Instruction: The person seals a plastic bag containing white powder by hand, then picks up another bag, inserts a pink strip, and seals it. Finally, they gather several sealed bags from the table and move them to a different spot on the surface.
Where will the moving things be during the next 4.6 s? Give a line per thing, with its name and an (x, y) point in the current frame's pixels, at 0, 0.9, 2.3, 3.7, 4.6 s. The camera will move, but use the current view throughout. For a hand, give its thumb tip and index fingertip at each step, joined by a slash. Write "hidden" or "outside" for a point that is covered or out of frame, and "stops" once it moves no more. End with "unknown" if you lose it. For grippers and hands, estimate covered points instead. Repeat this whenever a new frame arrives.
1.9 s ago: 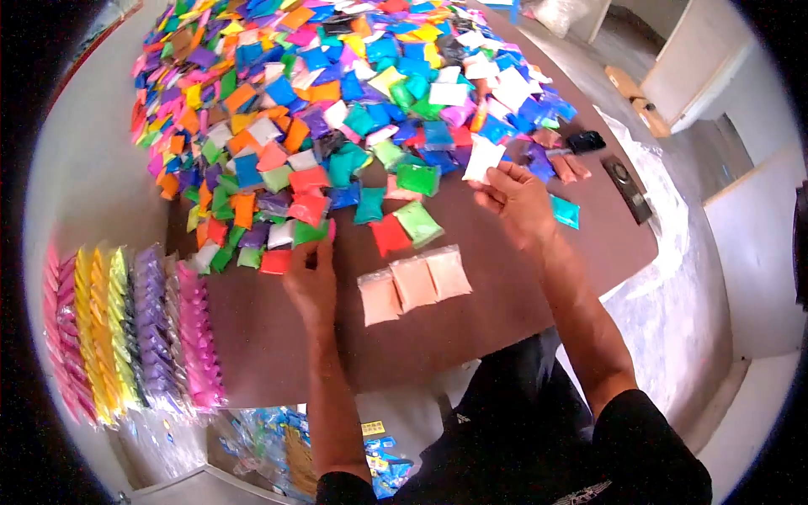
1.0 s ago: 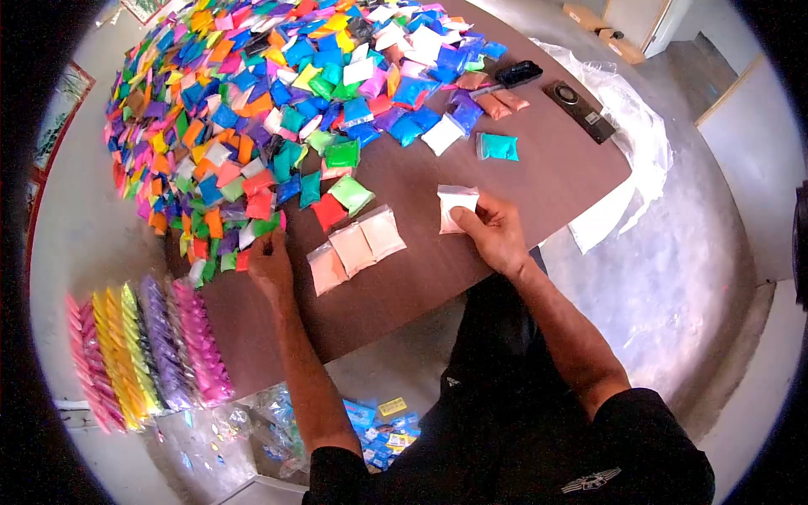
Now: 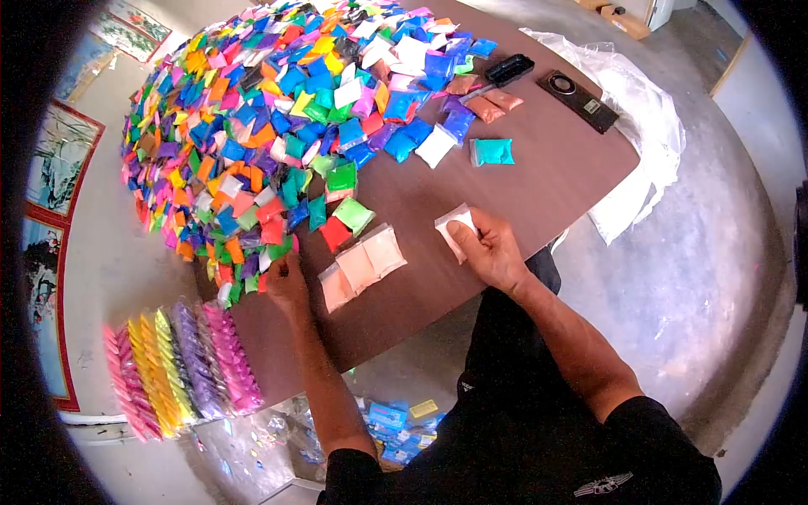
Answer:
small zip bag of white powder: (457, 231) (454, 224) (477, 220) (486, 220) (479, 212)
thin pink plastic strip: (295, 249) (294, 270) (328, 342) stops
left hand: (290, 252)/(290, 261) (288, 274)/(287, 279) (461, 216)/(459, 212) (482, 212)/(485, 218) (476, 213)/(478, 231)
right hand: (452, 226)/(452, 236) (457, 220)/(449, 223) (482, 208)/(471, 202) (495, 200)/(490, 201) (489, 199)/(486, 204)

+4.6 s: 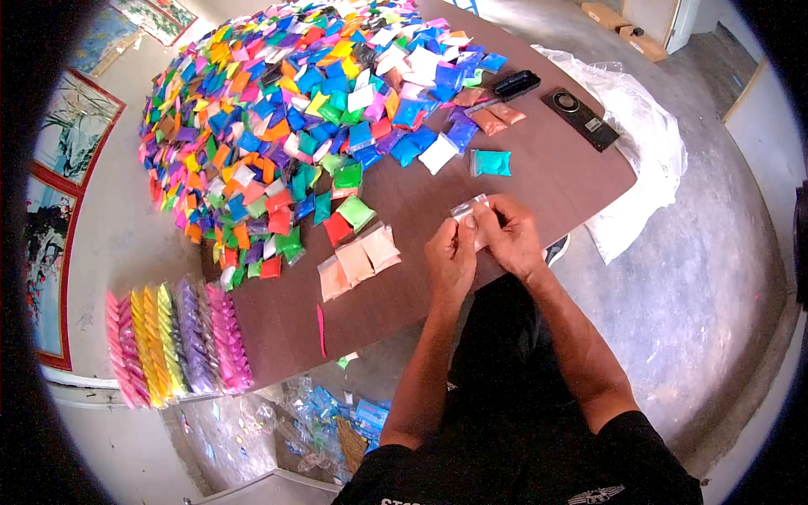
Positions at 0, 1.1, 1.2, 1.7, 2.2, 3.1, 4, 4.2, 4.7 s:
small zip bag of white powder: (471, 218) (483, 207) (479, 208) (479, 216) (486, 252) (476, 341) (474, 330) (485, 324) (479, 336)
left hand: (468, 219)/(469, 236) (482, 218)/(479, 235) (479, 219)/(477, 233) (468, 211)/(471, 228) (471, 241)/(477, 254) (463, 327)/(465, 341) (479, 337)/(471, 335) (485, 339)/(473, 328) (472, 334)/(469, 332)
right hand: (481, 207)/(478, 212) (494, 201)/(486, 203) (492, 200)/(482, 206) (487, 207)/(481, 210) (495, 243)/(485, 241) (482, 326)/(479, 324) (487, 326)/(484, 319) (488, 331)/(480, 327) (492, 324)/(482, 323)

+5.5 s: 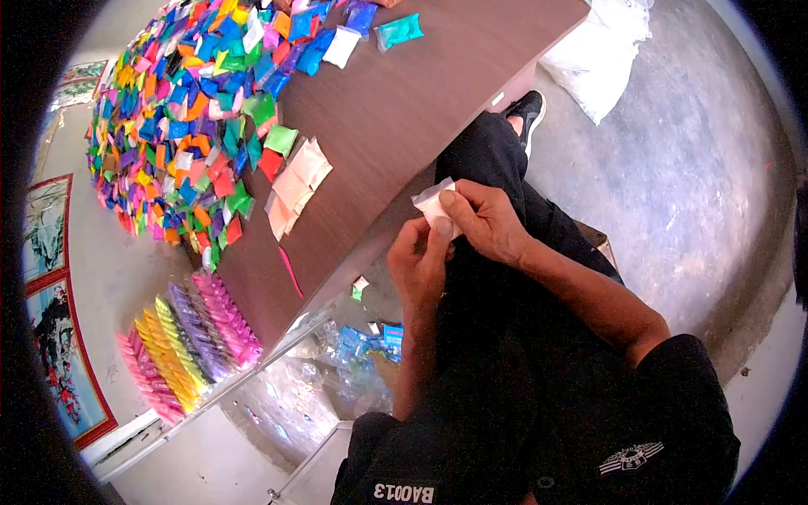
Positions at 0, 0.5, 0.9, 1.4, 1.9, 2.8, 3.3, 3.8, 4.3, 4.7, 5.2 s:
small zip bag of white powder: (438, 206) (440, 205) (442, 208) (439, 219) (442, 228) (431, 219) (426, 223) (444, 210) (508, 203) (518, 212) (470, 187)
left hand: (441, 222)/(438, 222) (444, 224)/(443, 218) (437, 220)/(440, 217) (425, 218)/(429, 218) (421, 220)/(427, 222) (427, 227)/(430, 217) (419, 233)/(423, 223) (440, 220)/(440, 215) (507, 203)/(498, 200) (514, 228)/(510, 220) (457, 205)/(463, 206)
right hand: (443, 199)/(443, 212) (446, 196)/(445, 205) (447, 198)/(444, 205) (441, 213)/(443, 213) (444, 214)/(444, 216) (435, 208)/(435, 209) (426, 216)/(427, 217) (452, 198)/(446, 197) (520, 183)/(506, 184) (535, 190)/(518, 195) (482, 162)/(471, 169)

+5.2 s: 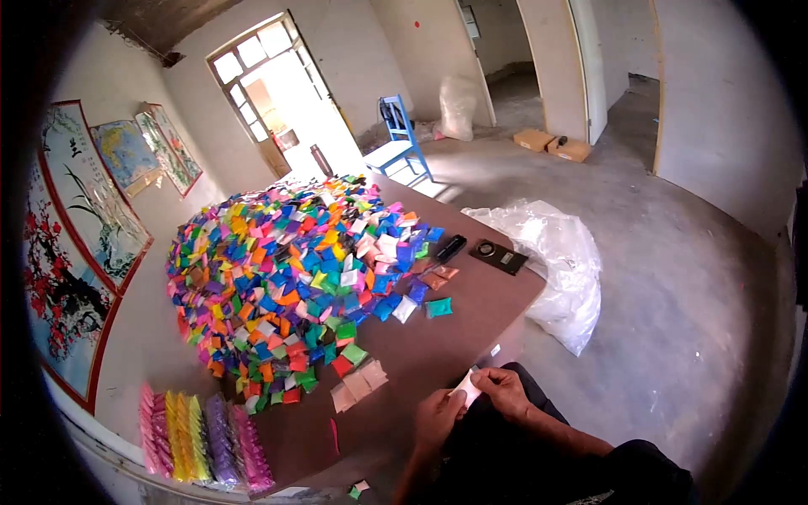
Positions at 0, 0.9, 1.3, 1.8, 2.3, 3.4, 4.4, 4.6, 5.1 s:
small zip bag of white powder: (467, 389) (416, 370) (411, 376) (411, 376) (413, 380) (415, 379) (411, 371) stops
left hand: (461, 393)/(463, 397) (410, 375)/(416, 384) (400, 378)/(406, 387) (400, 375)/(405, 377) (404, 377)/(406, 377) (406, 379)/(408, 379) (404, 378)/(405, 376) (403, 379)/(406, 378) (412, 378)/(409, 375)
right hand: (474, 378)/(469, 383) (423, 358)/(422, 362) (416, 365)/(416, 364) (413, 367)/(412, 365) (413, 372)/(412, 370) (414, 366)/(413, 365) stops

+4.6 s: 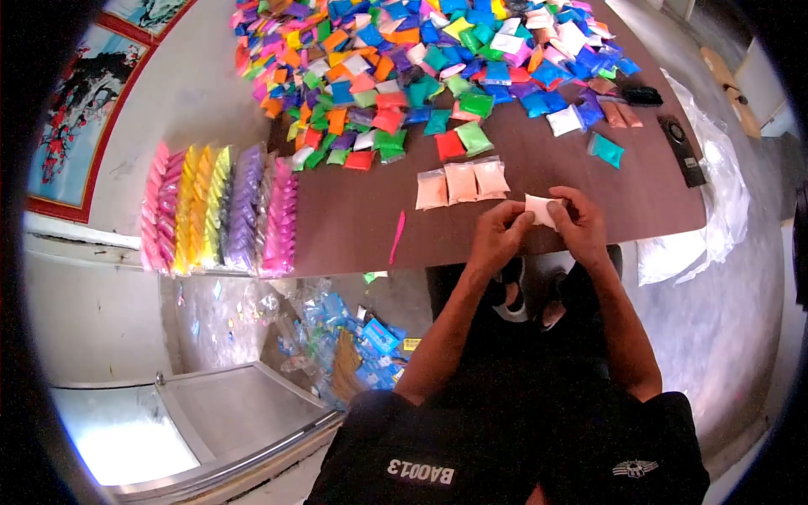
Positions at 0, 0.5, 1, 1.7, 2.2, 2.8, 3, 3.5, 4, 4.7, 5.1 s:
left hand: (530, 215)/(530, 213) (541, 221)/(536, 211) (533, 216)/(528, 205) (525, 210)/(527, 208) (544, 220)/(540, 220) (535, 217)/(532, 221) (537, 220)/(534, 222) (534, 214)/(532, 215) (534, 214)/(534, 216) (545, 225)/(541, 219) (540, 225)/(535, 219)

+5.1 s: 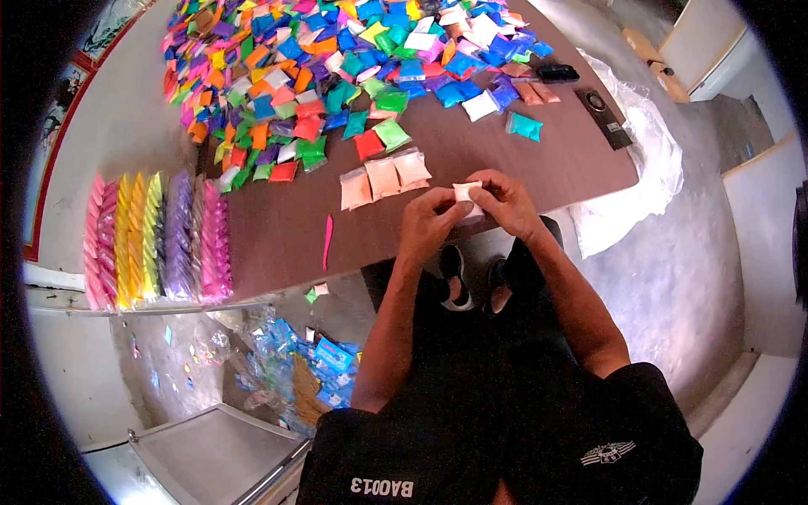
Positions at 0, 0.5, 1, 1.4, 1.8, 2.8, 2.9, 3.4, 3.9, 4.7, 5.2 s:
right hand: (471, 193)/(468, 187) (476, 186)/(470, 181) (474, 191)/(468, 185) (477, 186)/(471, 181) (477, 191)/(472, 181) (476, 193)/(469, 185) (478, 191)/(472, 183) (478, 188)/(471, 181) (476, 190)/(471, 178) (481, 183)/(476, 173) (482, 180)/(477, 170)

